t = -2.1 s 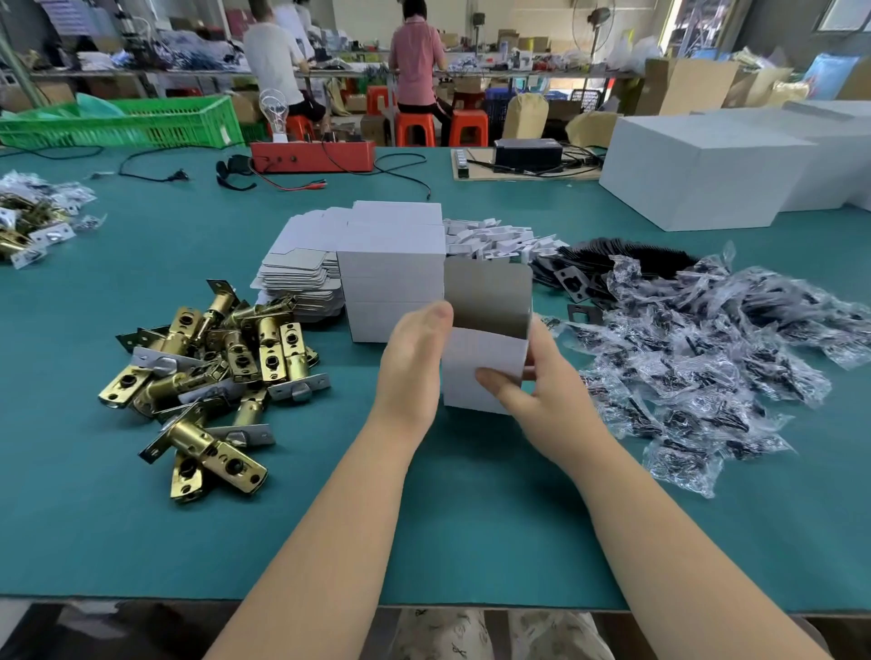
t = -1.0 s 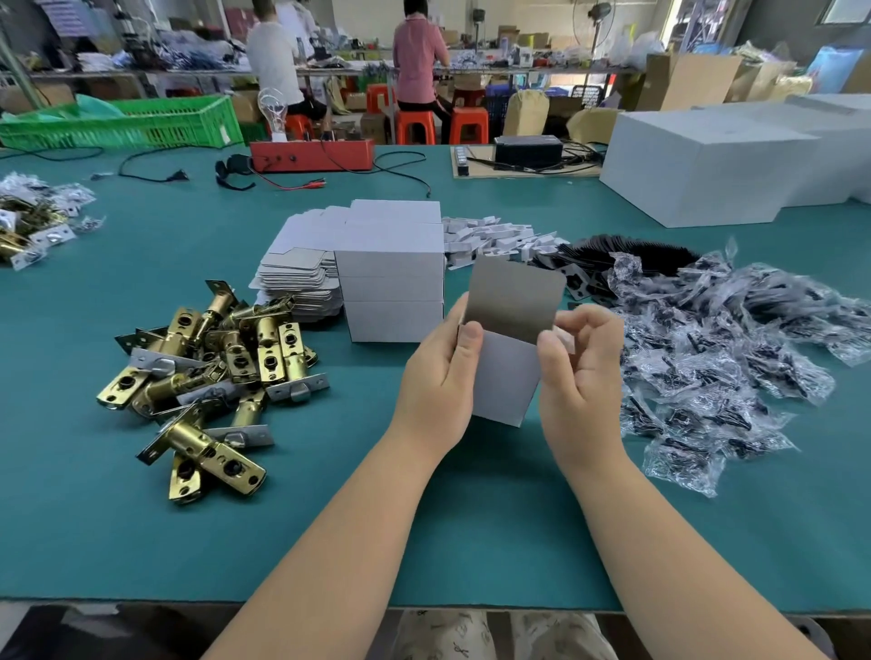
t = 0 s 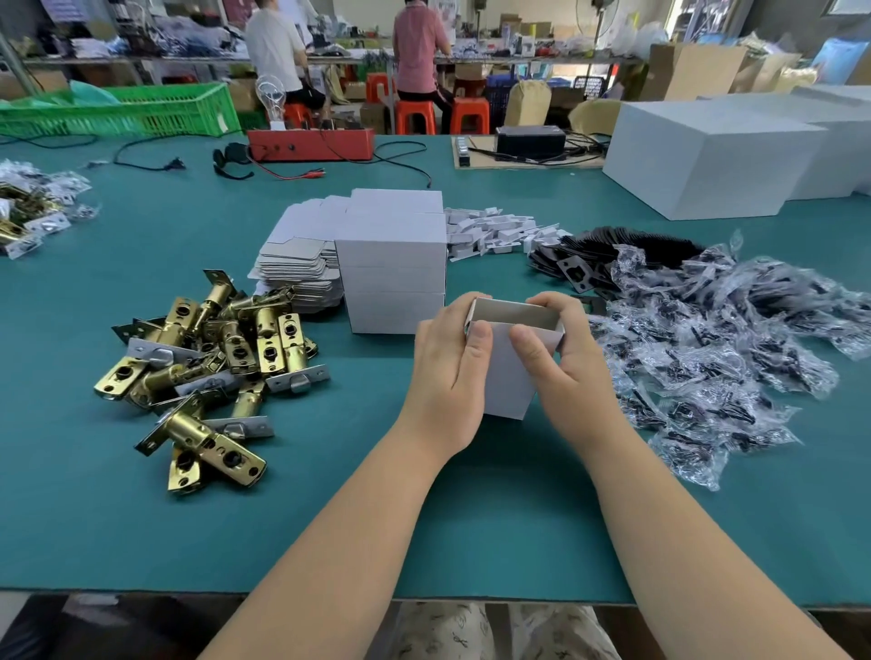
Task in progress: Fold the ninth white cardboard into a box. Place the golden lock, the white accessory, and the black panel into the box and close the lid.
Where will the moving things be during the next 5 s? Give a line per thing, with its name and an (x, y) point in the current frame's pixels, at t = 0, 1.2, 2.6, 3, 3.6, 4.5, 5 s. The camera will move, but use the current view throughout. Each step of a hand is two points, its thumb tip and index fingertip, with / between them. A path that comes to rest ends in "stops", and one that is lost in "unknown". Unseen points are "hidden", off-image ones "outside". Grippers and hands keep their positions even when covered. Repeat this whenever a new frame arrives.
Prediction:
white cardboard box: (509, 362) (490, 366) (485, 353) (496, 358) (486, 352) (466, 334) (486, 334)
golden door latch: (294, 351) hidden (473, 242) (500, 272) hidden hidden hidden
left hand: (478, 318)/(503, 300) (297, 329)/(285, 309) (466, 158)/(440, 137) (505, 227)/(483, 221) (475, 288)/(475, 274) (423, 289)/(437, 280) (450, 297)/(458, 280)
right hand: (509, 326)/(519, 306) (500, 347)/(517, 305) (477, 357)/(531, 288) (481, 352)/(523, 297) (482, 352)/(516, 305) (503, 270)/(491, 260) (509, 264)/(508, 257)

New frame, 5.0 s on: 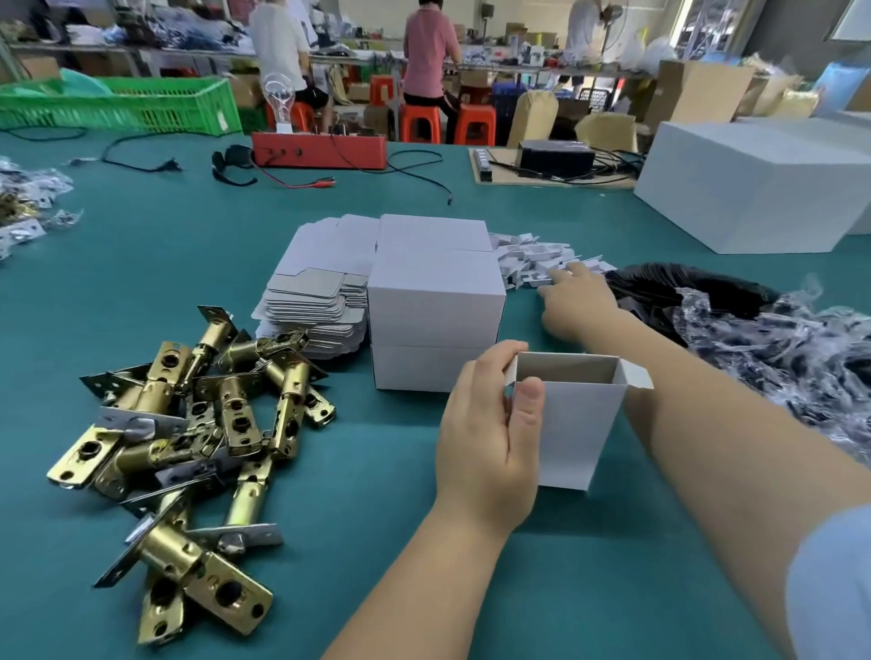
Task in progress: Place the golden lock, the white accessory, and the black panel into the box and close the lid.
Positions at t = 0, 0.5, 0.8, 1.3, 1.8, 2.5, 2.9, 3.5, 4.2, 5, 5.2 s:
small white accessory: hidden hidden hidden (539, 307) (597, 326) hidden hidden hidden hidden hidden hidden
black metal panel: hidden hidden hidden hidden hidden hidden hidden hidden hidden (638, 317) (591, 347)
right hand: (550, 301)/(546, 291) (532, 292)/(547, 285) (534, 302)/(535, 274) (548, 297)/(535, 286) (608, 309)/(582, 318) (649, 334)/(641, 360) (587, 372)/(592, 372) (617, 344)/(632, 366) (639, 309)/(624, 291) (659, 315)/(668, 309) (610, 318)/(622, 318)

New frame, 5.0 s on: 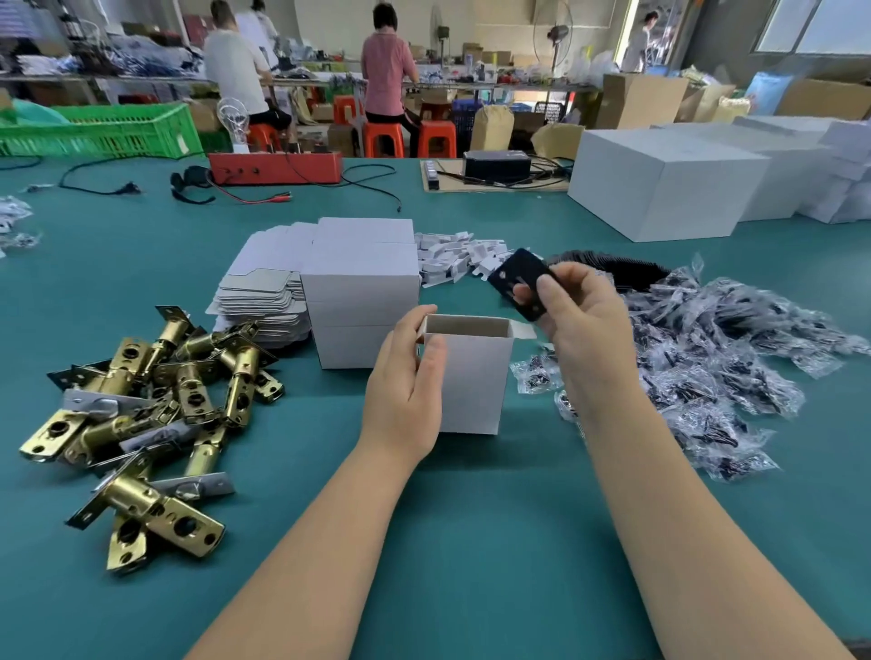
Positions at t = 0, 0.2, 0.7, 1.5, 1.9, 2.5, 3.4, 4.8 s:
black metal panel: (523, 283) (474, 303) (463, 320) (468, 308) (486, 296) (476, 328) hidden hidden
small clear bag of screws: (536, 372) (536, 372) hidden hidden hidden hidden (520, 305) hidden
left hand: (434, 334)/(437, 305) (434, 334)/(435, 299) (441, 335)/(438, 299) (518, 372)/(387, 295) (529, 371)/(406, 276) (521, 392)/(434, 291) (498, 373)/(422, 292) (498, 364)/(392, 285)
right hand: (539, 280)/(542, 274) (489, 281)/(490, 277) (479, 300)/(467, 293) (491, 289)/(481, 275) (515, 280)/(507, 269) (494, 317)/(482, 322) (532, 306)/(519, 300) (512, 312)/(506, 345)

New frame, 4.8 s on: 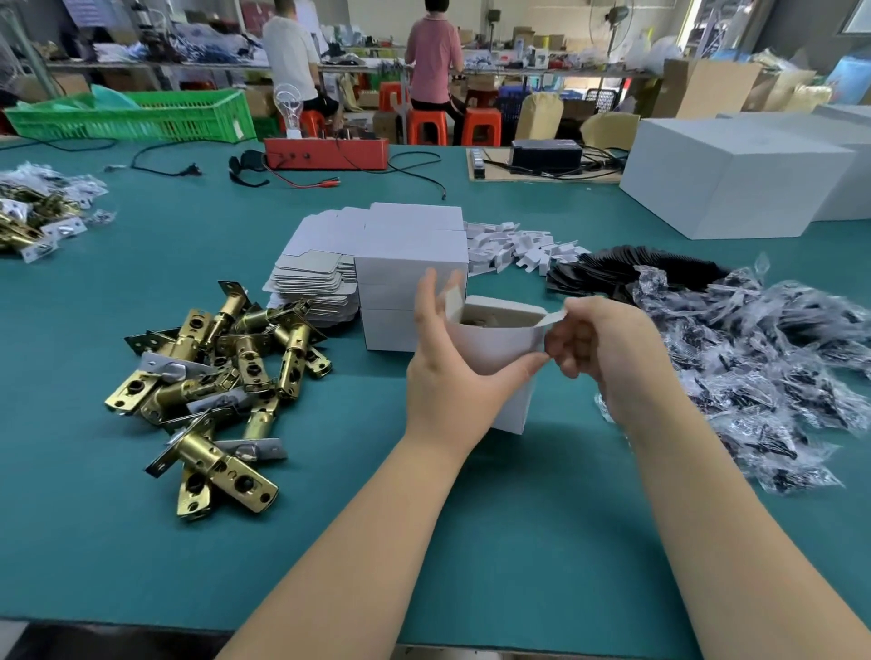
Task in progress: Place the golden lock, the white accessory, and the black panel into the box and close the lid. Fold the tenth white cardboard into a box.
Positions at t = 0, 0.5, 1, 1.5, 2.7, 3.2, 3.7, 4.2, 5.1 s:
white cardboard box: (498, 361) (505, 372) (505, 380) (510, 392) (513, 384) (417, 398) (411, 379) (407, 370) (397, 378)
left hand: (541, 357)/(440, 272) (482, 327)/(463, 295) (485, 336)/(515, 333) (526, 338)/(523, 312) (496, 343)/(502, 321) (376, 373)/(375, 362) (356, 363)/(354, 383) (309, 254)/(271, 245) (356, 230)/(322, 167)
right hand: (558, 305)/(551, 338) (531, 314)/(528, 313) (548, 333)/(537, 333) (527, 351)/(522, 341) (479, 398)/(538, 292) (426, 440)/(435, 359) (471, 392)/(461, 354) (440, 389)/(453, 350) (461, 362)/(458, 341)

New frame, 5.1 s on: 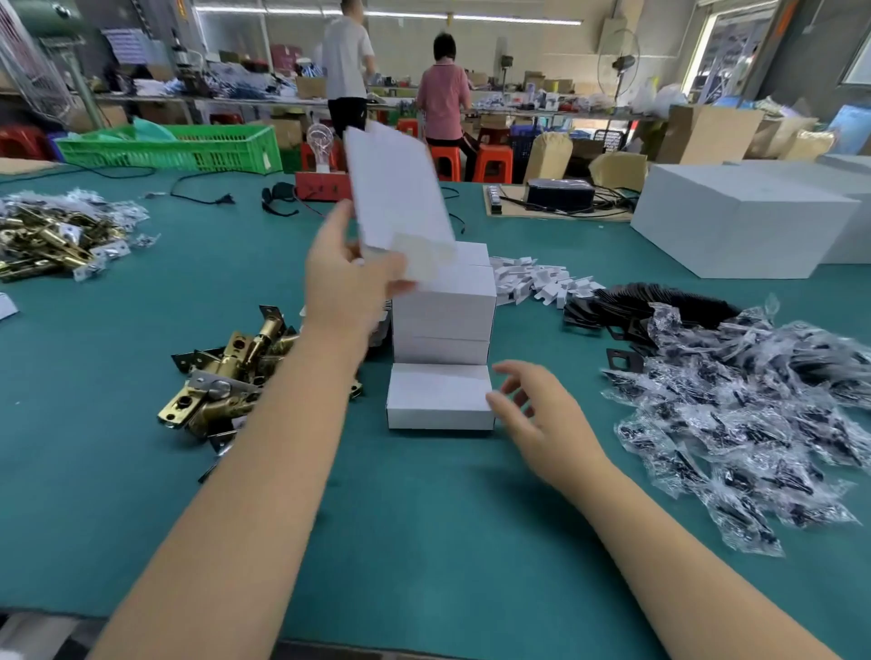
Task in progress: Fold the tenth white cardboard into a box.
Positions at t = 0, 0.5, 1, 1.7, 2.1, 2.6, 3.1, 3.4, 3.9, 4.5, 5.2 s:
white cardboard box blank: (399, 201) (571, 339) (547, 347) (559, 338) (533, 347) (535, 417) (540, 433) (563, 406) (567, 377) (562, 360) (542, 353)
left hand: (397, 265)/(369, 209) (535, 392)/(519, 395) (520, 400)/(508, 401) (547, 412)/(530, 409) (521, 381)/(487, 426) (526, 381)/(537, 419) (515, 359)/(543, 400) (531, 371)/(546, 396) (531, 378)/(531, 340) (560, 410)/(546, 335) (544, 391)/(521, 327)
right hand: (487, 388)/(484, 368) (581, 366)/(573, 358) (540, 407)/(572, 339) (557, 407)/(584, 336) (558, 364)/(534, 365) (562, 371)/(568, 404) (584, 358)/(590, 407) (614, 352)/(619, 406) (594, 356)/(607, 320) (592, 359)/(585, 338) (569, 421)/(571, 355)

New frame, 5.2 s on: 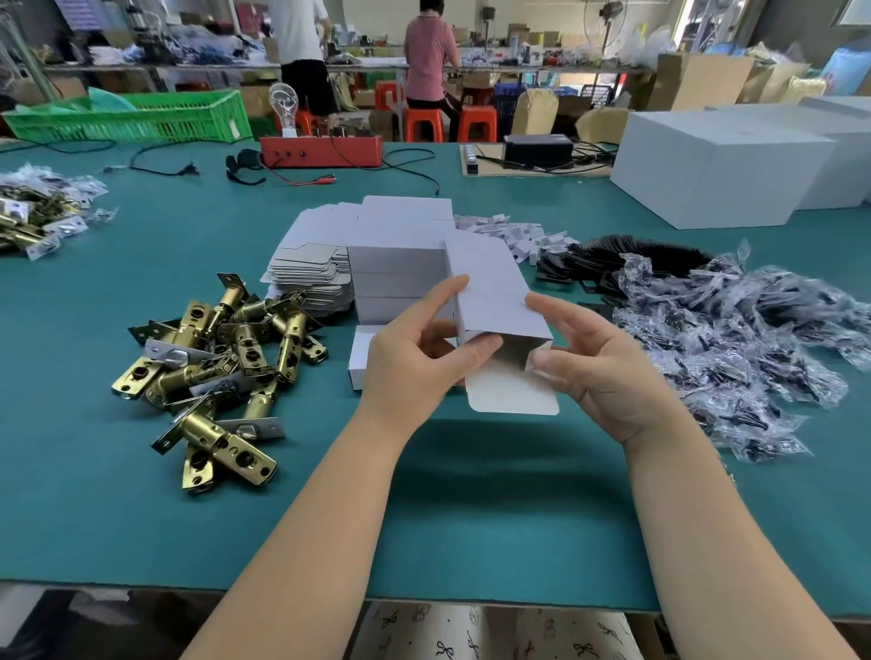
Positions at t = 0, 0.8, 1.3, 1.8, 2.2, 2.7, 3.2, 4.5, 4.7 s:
white cardboard box blank: (495, 302) (569, 299) (505, 295) (513, 305) (497, 325) (494, 325) (480, 340) (545, 423) (486, 281)
left hand: (497, 340)/(474, 276) (520, 351)/(519, 304) (496, 322)/(467, 297) (491, 321)/(488, 340) (450, 309)/(459, 335) (447, 324)/(444, 344) (414, 310)/(430, 316) (484, 371)/(505, 348) (423, 301)/(400, 256)
right hand: (525, 371)/(526, 303) (578, 302)/(597, 293) (505, 330)/(525, 300) (473, 368)/(468, 365) (523, 364)/(519, 320) (506, 358)/(518, 312) (520, 332)/(514, 319) (511, 337)/(471, 360) (576, 300)/(536, 306)

